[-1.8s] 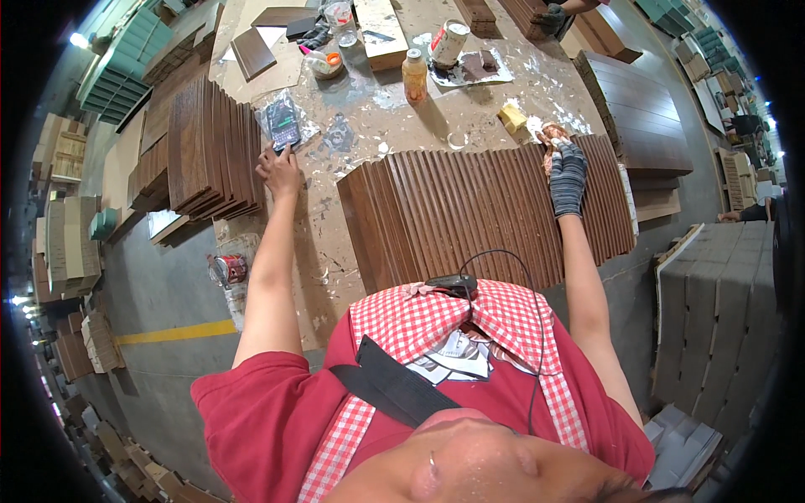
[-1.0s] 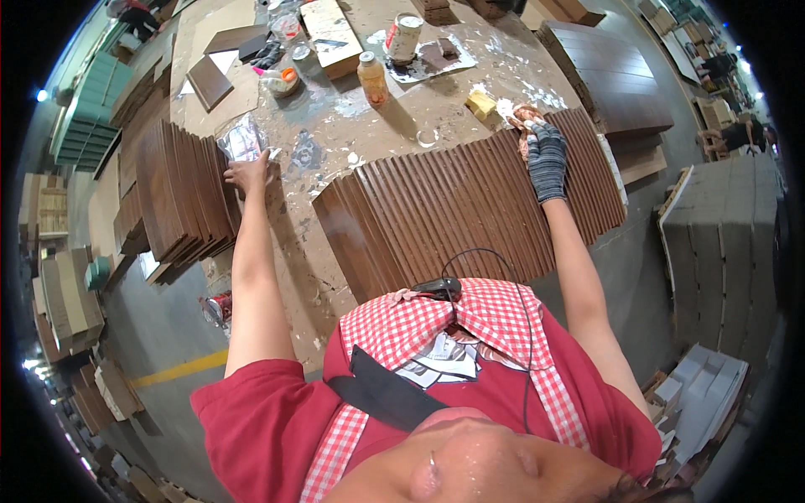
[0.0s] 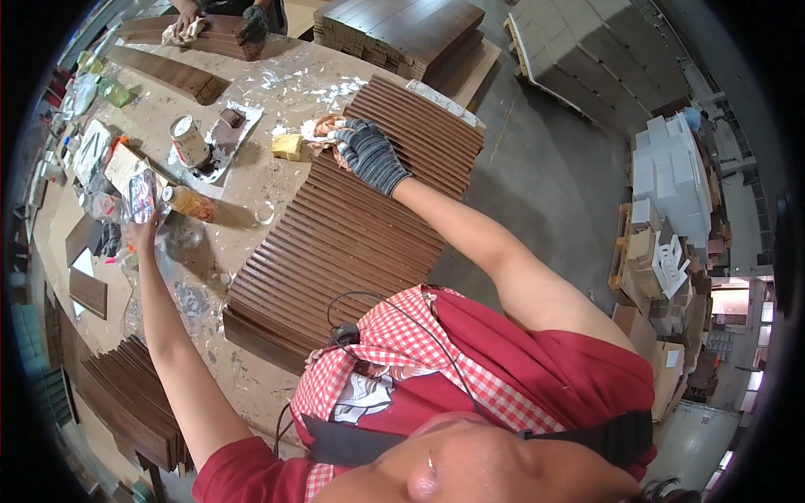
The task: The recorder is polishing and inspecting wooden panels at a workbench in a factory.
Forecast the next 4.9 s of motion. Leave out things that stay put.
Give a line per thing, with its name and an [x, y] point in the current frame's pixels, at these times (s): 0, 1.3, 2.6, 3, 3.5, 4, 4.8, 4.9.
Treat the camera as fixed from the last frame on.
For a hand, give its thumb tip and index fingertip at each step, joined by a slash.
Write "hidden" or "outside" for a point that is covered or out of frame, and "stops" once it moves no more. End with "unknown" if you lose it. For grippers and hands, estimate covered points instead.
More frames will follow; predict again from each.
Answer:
smartphone with clear plastic bag: [142, 196] hidden [155, 180] stops
stained polishing rag: [327, 131] [300, 201] [218, 261] [227, 280] [242, 312] [256, 188] [175, 191] [163, 187]
brown wooden panel with two holes: [262, 342] [254, 319] [261, 273] [272, 309] [277, 308] [285, 294] [316, 306] [320, 303]
left hand: [157, 210]/[134, 214] [294, 343]/[269, 349] [267, 313]/[259, 307] [289, 358]/[280, 351] [299, 374]/[290, 368] [307, 382]/[292, 373] [313, 385]/[308, 369] [313, 383]/[310, 367]
right hand: [347, 142]/[337, 136] [313, 220]/[307, 201] [246, 265]/[234, 258] [245, 278]/[244, 273] [254, 310]/[255, 300] [258, 180]/[258, 176] [153, 187]/[154, 184] [153, 192]/[157, 188]

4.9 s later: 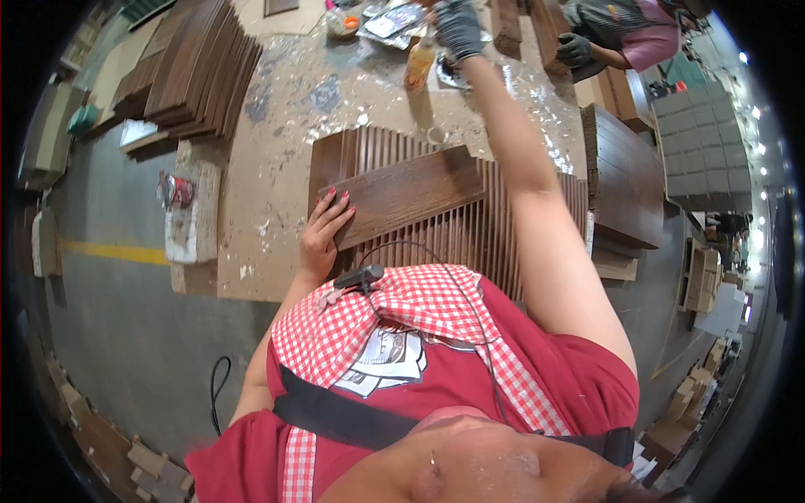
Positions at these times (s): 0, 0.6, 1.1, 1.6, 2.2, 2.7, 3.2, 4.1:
stained polishing rag: [435, 18] [426, 32] [423, 32] [447, 40] [562, 141] [569, 130] [579, 124] [467, 60]
brown wooden panel with two holes: [402, 196] [418, 186] [411, 186] [437, 188] [437, 191] [421, 198] [423, 198] [455, 196]
plastic bottle of amber liquid: [419, 62] hidden hidden [432, 68] [517, 98] [514, 131] [523, 112] [448, 91]
left hand: [331, 224]/[352, 210] [364, 217]/[367, 201] [363, 219]/[364, 200] [366, 225]/[377, 207] [349, 227]/[373, 212] [338, 229]/[358, 217] [345, 229]/[366, 217] [391, 220]/[409, 210]
right hand: [431, 10]/[429, 13] [426, 32]/[434, 27] [432, 36]/[432, 31] [448, 50]/[454, 40] [564, 140]/[555, 128] [575, 139]/[577, 128] [592, 128]/[582, 113] [469, 70]/[473, 60]

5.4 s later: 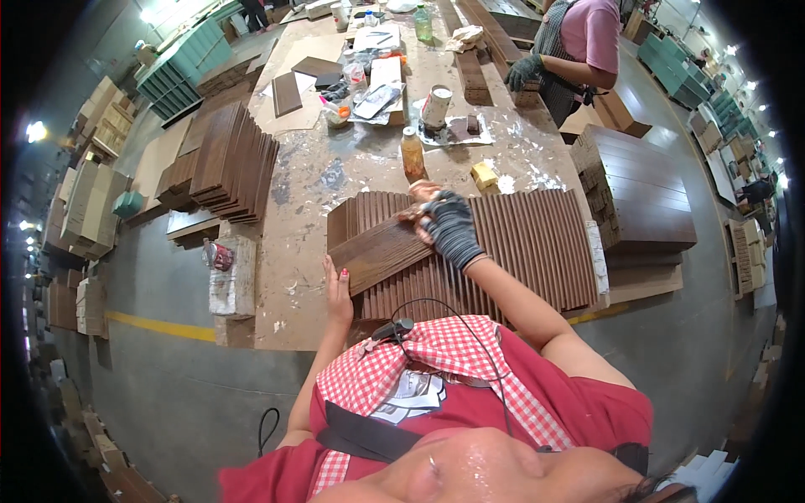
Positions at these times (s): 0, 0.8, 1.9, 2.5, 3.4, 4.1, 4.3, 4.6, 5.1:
stained polishing rag: [421, 204] [425, 209] [367, 236] [351, 226] [380, 200] [376, 232] [429, 208] [368, 241] [384, 183]
brown wooden panel with two holes: [394, 248] [380, 259] [358, 270] [398, 236] [371, 241] [376, 239] [376, 234] [369, 237] [355, 236]
left hand: [339, 269]/[325, 255] [343, 285]/[328, 270] [329, 295]/[312, 276] [350, 271]/[339, 254] [341, 263]/[328, 248] [340, 264]/[328, 251] [341, 260]/[330, 247] [336, 262]/[327, 247] [321, 251]/[320, 240]
right hand: [423, 219]/[422, 207] [401, 230]/[407, 218] [351, 249]/[355, 240] [347, 244]/[347, 234] [375, 208]/[376, 198] [376, 252]/[382, 242] [425, 219]/[421, 226] [379, 255]/[378, 249] [382, 189]/[385, 176]

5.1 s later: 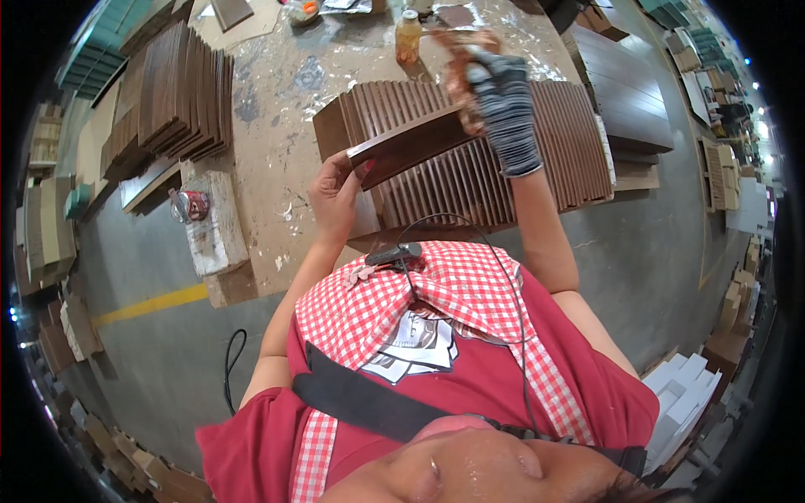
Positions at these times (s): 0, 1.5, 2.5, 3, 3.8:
stained polishing rag: [465, 69] [556, 106] [565, 113] [350, 143] [423, 96]
brown wooden panel with two holes: [415, 142] [415, 140] [421, 133] [440, 107] [423, 129]
left hand: [364, 168]/[360, 152] [349, 141]/[352, 142] [359, 165]/[368, 150] [365, 165]/[363, 154] [372, 167]/[372, 158]
right hand: [464, 77]/[465, 60] [568, 106]/[569, 100] [584, 120]/[573, 109] [360, 144]/[353, 127] [441, 102]/[431, 90]

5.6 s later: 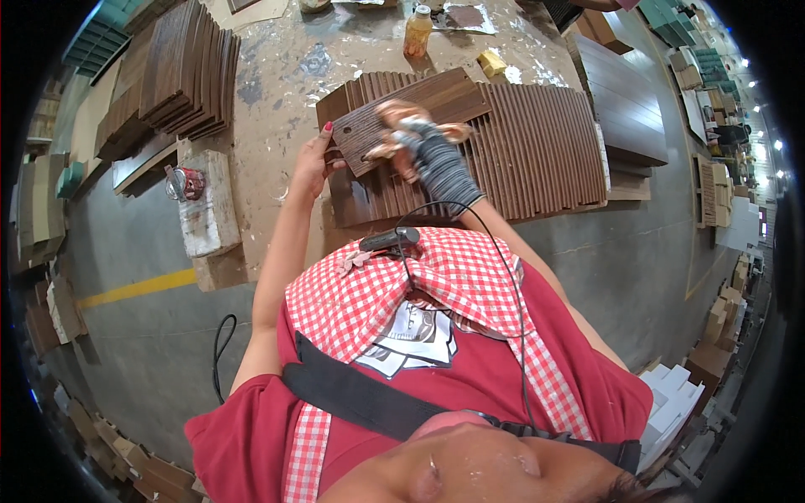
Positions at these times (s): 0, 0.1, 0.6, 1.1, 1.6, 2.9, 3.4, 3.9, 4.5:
stained polishing rag: [402, 132] [444, 109] [527, 143] stops
brown wooden panel with two holes: [409, 119] [395, 123] [416, 130] [416, 130] [426, 126] [421, 126] [431, 123] [424, 128] [390, 117]
small red tin can: [186, 184] [186, 184] [186, 184] [200, 162] [190, 160] [182, 192] [195, 179] [180, 165] [180, 165]
small cap of brown filler: hidden hidden hidden hidden hidden [205, 161] [205, 161] [264, 130] [370, 147]
left hand: [328, 126]/[342, 135] [325, 130]/[339, 139] [248, 178]/[258, 169] [194, 167]/[186, 173] [230, 151]/[225, 153] [196, 184]/[168, 195] [208, 165]/[197, 165] [277, 139]/[267, 128] [375, 156]/[362, 142]
right hand: [416, 145]/[405, 129] [460, 130]/[451, 117] [539, 133]/[543, 114] [468, 119]/[469, 98] [379, 165]/[372, 148] [466, 103]/[459, 102] [475, 102]/[466, 99] [471, 105]/[462, 102] [395, 144]/[390, 130]

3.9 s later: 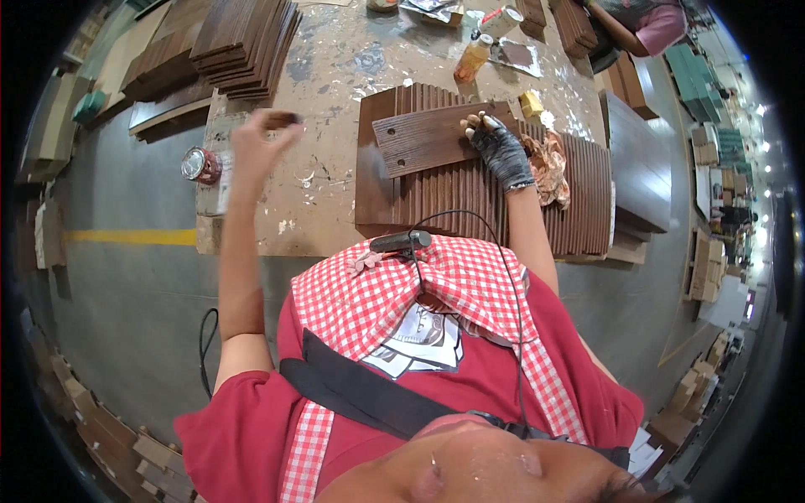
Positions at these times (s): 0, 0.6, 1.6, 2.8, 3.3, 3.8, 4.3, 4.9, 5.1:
brown wooden panel with two holes: [443, 138] [417, 124] [425, 141] [437, 145] stops
small cap of brown filler: [284, 121] [387, 150] [389, 161] [395, 201] [391, 211] [365, 170] [361, 172] [373, 186] [379, 188]
left hand: [299, 131]/[289, 119] [392, 160]/[381, 145] [394, 175]/[385, 157] [394, 213]/[390, 195] [389, 226]/[385, 205] [366, 187]/[355, 165] [360, 186]/[353, 164] [374, 200]/[366, 181] [380, 201]/[374, 182]
right hand: [489, 121]/[480, 117] [414, 150]/[410, 136] [427, 150]/[419, 141] [409, 144]/[401, 132] [405, 148]/[395, 137] [402, 165]/[392, 148] [382, 173]/[372, 162] [399, 186]/[392, 177] [418, 148]/[409, 141]

